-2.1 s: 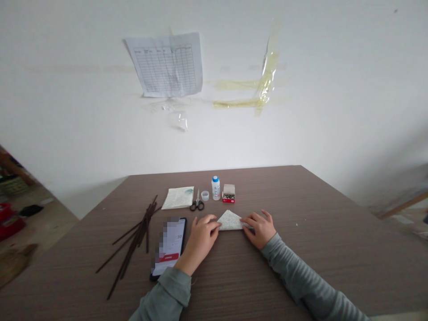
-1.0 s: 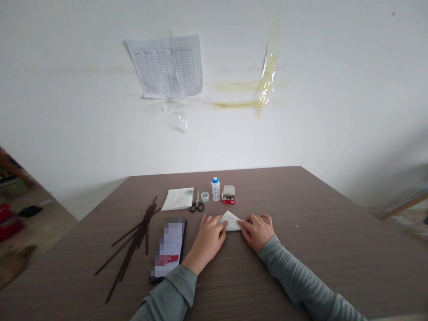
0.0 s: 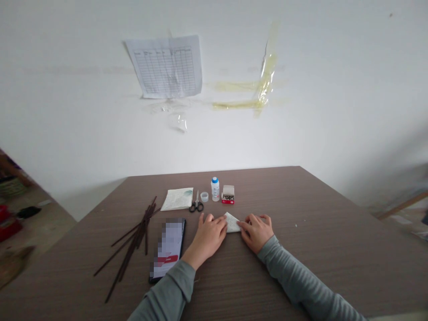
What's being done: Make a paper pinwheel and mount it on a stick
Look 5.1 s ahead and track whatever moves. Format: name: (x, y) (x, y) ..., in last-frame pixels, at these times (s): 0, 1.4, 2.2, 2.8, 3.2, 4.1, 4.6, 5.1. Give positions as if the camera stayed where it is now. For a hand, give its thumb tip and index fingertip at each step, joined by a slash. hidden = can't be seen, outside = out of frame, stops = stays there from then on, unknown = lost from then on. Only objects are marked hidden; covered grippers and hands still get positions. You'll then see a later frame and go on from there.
left hand: (223, 228)/(229, 228) (223, 227)/(230, 223) (221, 227)/(229, 222) (222, 227)/(229, 224) (225, 224)/(231, 221) stops
right hand: (244, 227)/(236, 225) (244, 227)/(236, 224) (245, 226)/(236, 224) (245, 226)/(236, 224) (245, 226)/(236, 224) (236, 227)/(237, 224) (237, 230)/(238, 221) (246, 228)/(244, 221)

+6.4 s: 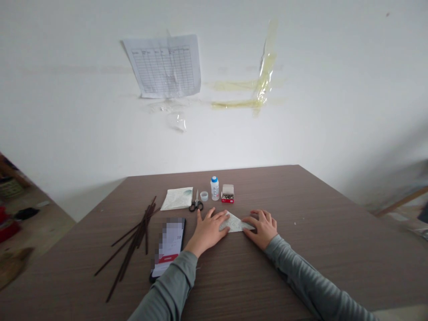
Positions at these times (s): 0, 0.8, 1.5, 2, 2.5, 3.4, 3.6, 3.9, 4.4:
left hand: (227, 228)/(232, 216) (227, 228)/(232, 217) (227, 228)/(232, 217) (227, 229)/(232, 217) (228, 231)/(230, 215) (218, 232)/(222, 220) (214, 233)/(220, 221) (209, 233)/(217, 222) (204, 232)/(214, 222)
right hand: (246, 228)/(241, 222) (244, 229)/(244, 217) (257, 229)/(249, 215) (240, 229)/(231, 218) stops

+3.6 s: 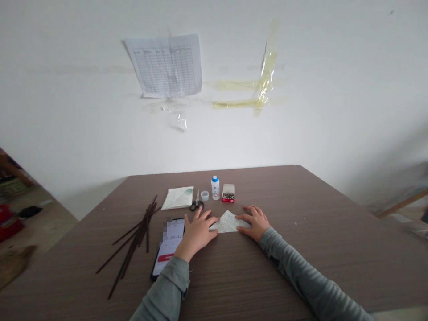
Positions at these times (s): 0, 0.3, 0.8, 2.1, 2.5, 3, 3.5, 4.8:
left hand: (214, 232)/(220, 220) (209, 232)/(217, 222) (204, 231)/(215, 222) (207, 228)/(216, 213) (221, 229)/(226, 217) (222, 229)/(227, 217) (221, 229)/(227, 217) (225, 232)/(225, 218)
right hand: (237, 229)/(234, 217) (237, 229)/(234, 217) (238, 229)/(234, 217) (238, 229)/(234, 217) (238, 228)/(232, 217) (233, 232)/(228, 215) (247, 229)/(240, 213) (234, 231)/(230, 216)

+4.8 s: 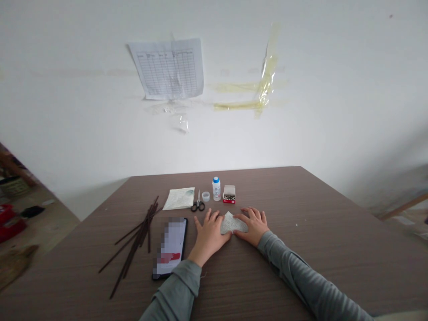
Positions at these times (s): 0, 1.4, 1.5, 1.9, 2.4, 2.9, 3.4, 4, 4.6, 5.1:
left hand: (227, 233)/(226, 219) (217, 233)/(219, 220) (219, 234)/(221, 221) (220, 234)/(222, 220) (211, 235)/(216, 221) (201, 235)/(209, 218) (212, 229)/(216, 221) (212, 231)/(217, 222) stops
right hand: (235, 232)/(232, 217) (249, 233)/(237, 221) (243, 233)/(233, 222) (243, 229)/(234, 219) (244, 229)/(235, 219) (244, 229)/(235, 219) (245, 229)/(236, 218) (255, 227)/(244, 218) (257, 221)/(245, 218) (249, 226)/(242, 221)

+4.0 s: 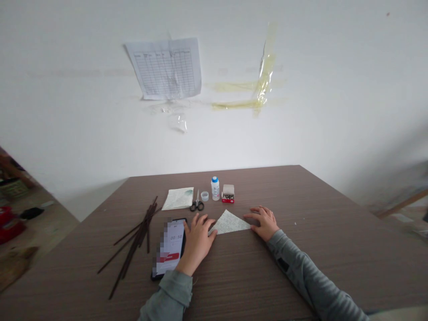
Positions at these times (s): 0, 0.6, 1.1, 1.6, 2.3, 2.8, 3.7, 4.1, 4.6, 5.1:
pale green patterned paper square: (229, 223) (229, 222) (229, 222) (230, 222) (233, 211) (232, 215) (232, 229) stops
left hand: (210, 231)/(215, 222) (210, 229)/(215, 223) (212, 231)/(216, 224) (212, 232)/(217, 223) (211, 227)/(217, 214) (214, 225)/(220, 216) (214, 233)/(217, 222) (214, 233)/(217, 221) (216, 230)/(210, 212) (216, 230)/(210, 212)
right hand: (253, 227)/(242, 217) (255, 220)/(243, 217) (247, 225)/(240, 220) (247, 223)/(242, 223) (249, 218)/(245, 223) (251, 218)/(246, 222) (252, 225)/(244, 229) (251, 230)/(242, 226) stops

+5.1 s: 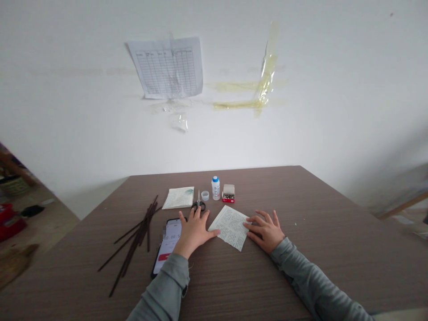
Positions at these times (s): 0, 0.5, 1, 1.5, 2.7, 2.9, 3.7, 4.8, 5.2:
small black-handled scissors: (199, 202) (200, 208) (199, 212) (205, 210) (218, 220) (218, 220) (229, 220) (248, 217) (250, 218)
left hand: (216, 230)/(210, 212) (210, 229)/(210, 218) (192, 221)/(198, 221) (203, 219)/(209, 223) (216, 233)/(220, 223) (216, 233)/(220, 223) (215, 234)/(219, 225) (215, 233)/(216, 222) (215, 233)/(216, 222)
right hand: (249, 231)/(241, 226) (248, 231)/(239, 225) (248, 231)/(238, 225) (249, 229)/(239, 223) (251, 226)/(242, 220) (252, 223)/(244, 217) (242, 220)/(236, 222) (257, 219)/(249, 218) (258, 218)/(250, 217)

